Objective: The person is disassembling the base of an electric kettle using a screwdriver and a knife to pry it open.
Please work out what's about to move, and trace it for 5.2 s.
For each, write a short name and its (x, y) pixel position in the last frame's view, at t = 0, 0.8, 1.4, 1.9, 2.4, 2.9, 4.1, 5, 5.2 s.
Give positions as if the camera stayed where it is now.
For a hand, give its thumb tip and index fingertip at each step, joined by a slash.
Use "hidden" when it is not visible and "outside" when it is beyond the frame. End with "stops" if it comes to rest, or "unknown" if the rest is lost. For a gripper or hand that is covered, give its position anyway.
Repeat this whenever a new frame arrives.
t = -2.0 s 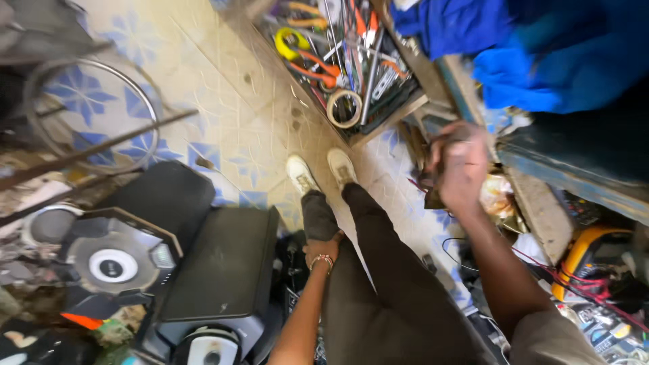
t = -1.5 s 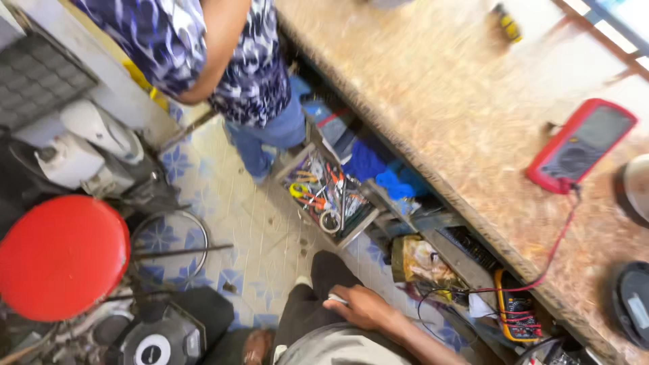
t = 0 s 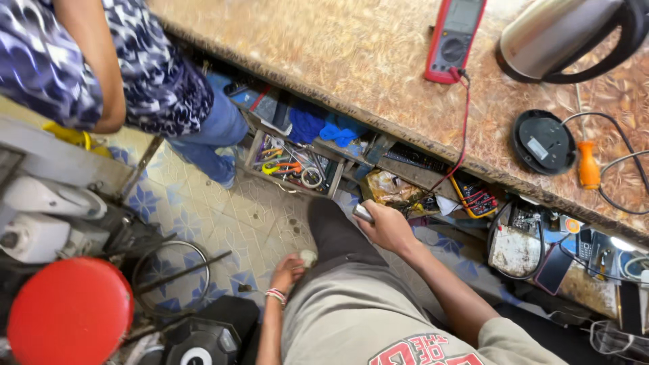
steel knife: (363, 213) outside outside outside outside outside outside outside outside
round black kettle base with cord: (544, 142) (544, 142) (544, 141) (540, 147) (537, 147) (535, 149) (532, 152) (531, 139) (530, 132)
left hand: (297, 259)/(301, 254) (505, 225)/(499, 240) (542, 135)/(517, 132) (540, 149)/(519, 136) (537, 151)/(515, 137) (533, 155)/(508, 141) (528, 155)/(505, 144) (521, 146)/(507, 151) (519, 135)/(510, 130)
right hand: (356, 224)/(367, 223) outside outside outside outside outside outside outside outside

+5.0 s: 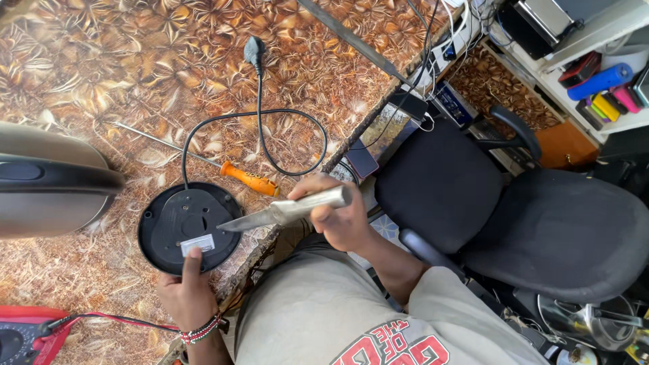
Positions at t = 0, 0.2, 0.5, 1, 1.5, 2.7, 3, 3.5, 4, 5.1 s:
steel knife: (284, 211) (286, 194) (305, 177) (267, 219) (279, 244) (269, 240) (260, 239) (256, 232) (235, 227) (246, 248)
round black kettle base with cord: (191, 229) (180, 225) (180, 217) (161, 234) (165, 225) (184, 219) (168, 223) (158, 223) (144, 229) (165, 236)
left hand: (195, 254)/(197, 267) (176, 257)/(170, 245) (208, 239)/(168, 231) (197, 248)/(171, 252) (200, 250)/(175, 244) (202, 249)/(192, 238) (193, 248)/(195, 247) (187, 250)/(190, 252) (181, 252)/(177, 242) (180, 258)/(158, 250)
right hand: (322, 221)/(293, 203) (351, 231)/(321, 208) (325, 231)/(313, 234) (310, 250)/(285, 215) (312, 260)/(289, 234) (293, 240)/(274, 240) (281, 251)/(266, 239) (290, 250)/(259, 224) (286, 219)/(244, 231) (289, 263)/(262, 241)

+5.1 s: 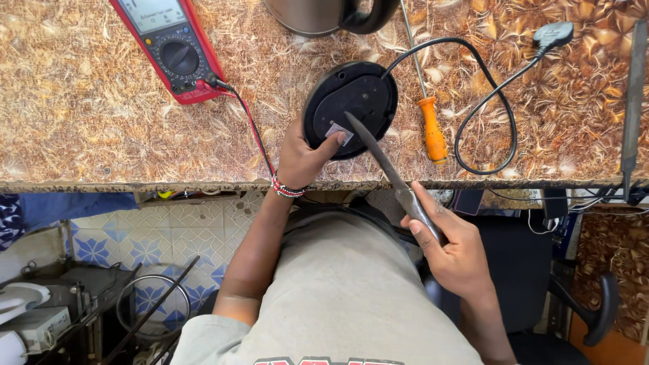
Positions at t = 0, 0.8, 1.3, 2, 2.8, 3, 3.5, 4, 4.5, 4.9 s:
steel knife: (396, 182) (384, 188) (385, 189) (397, 183) (374, 151) (375, 140) (378, 118) (381, 115) (378, 115) (376, 114)
round black kettle base with cord: (351, 109) (348, 106) (348, 106) (348, 104) (334, 101) (335, 100) (336, 101) (341, 105) stops
left hand: (342, 137)/(334, 114) (340, 137)/(337, 117) (340, 138)/(337, 116) (339, 140)/(337, 130) (331, 134)/(325, 117) (330, 133)/(322, 113) (335, 132)/(318, 105) (337, 133)/(326, 110) stops
right hand: (416, 228)/(414, 192) (410, 235)/(408, 195) (410, 236)/(409, 197) (422, 224)/(403, 181) (414, 202)/(392, 154) (439, 181)/(385, 148) (383, 125)/(393, 97) (394, 137)/(459, 123) (385, 140)/(409, 96) (406, 138)/(390, 105)

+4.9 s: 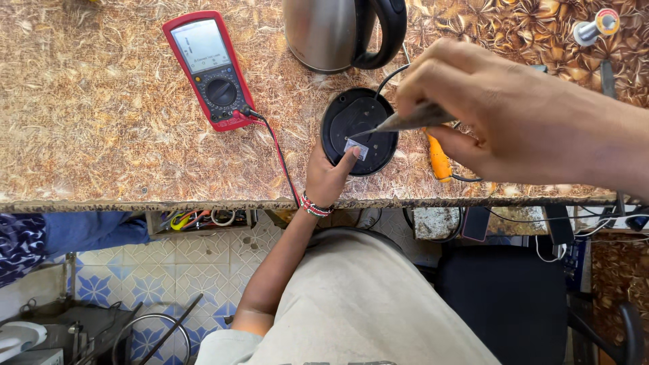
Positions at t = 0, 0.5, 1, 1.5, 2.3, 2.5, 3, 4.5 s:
steel knife: (401, 121) (396, 134) (392, 130) (393, 133) (405, 130) (418, 123) (465, 112) hidden
right hand: (426, 139)/(412, 113) (440, 156)/(428, 147) (421, 149)/(418, 117) (408, 150)/(457, 131) (423, 132)/(445, 92) (432, 143)/(428, 101) (470, 103)/(481, 68) (503, 130)/(503, 125)

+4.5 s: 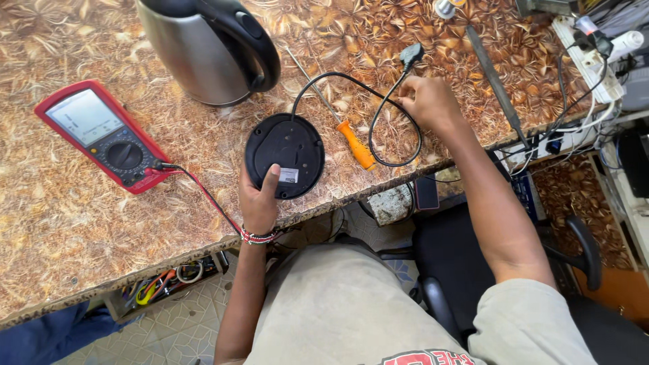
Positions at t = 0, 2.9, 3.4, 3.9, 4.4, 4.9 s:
steel knife: hidden (381, 191) (343, 190) (335, 187) (330, 179) (307, 164)
round black kettle base with cord: (285, 155) (294, 165) (283, 175) (279, 174) (277, 174) (273, 173)
left hand: (273, 171)/(259, 150) (317, 171)/(289, 166) (276, 191)/(264, 176) (274, 191)/(269, 181) (273, 192)/(268, 179) (269, 190)/(266, 180)
right hand: (405, 111)/(404, 107) (385, 220)/(376, 197) (379, 225)/(355, 187) (374, 221)/(349, 185) (360, 204)/(334, 168) (327, 183)/(317, 168)

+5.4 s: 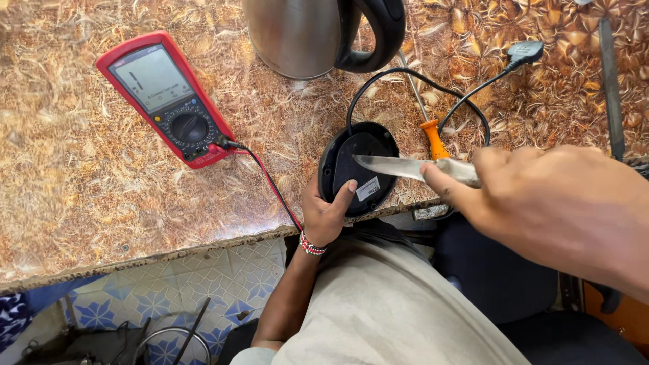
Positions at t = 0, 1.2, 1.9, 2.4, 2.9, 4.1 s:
steel knife: (421, 169) (419, 166) (438, 158) (436, 163) (442, 162) (476, 168)
left hand: (353, 186)/(348, 168) (353, 181)/(345, 164) (352, 180)/(342, 162) (351, 180)/(343, 161) (351, 179)/(341, 162) (349, 179)/(338, 156)
right hand: (505, 186)/(431, 166) (458, 209)/(462, 180) (481, 176)/(482, 131) (472, 184)/(463, 142) (488, 178)/(466, 150) (478, 180)/(512, 123)

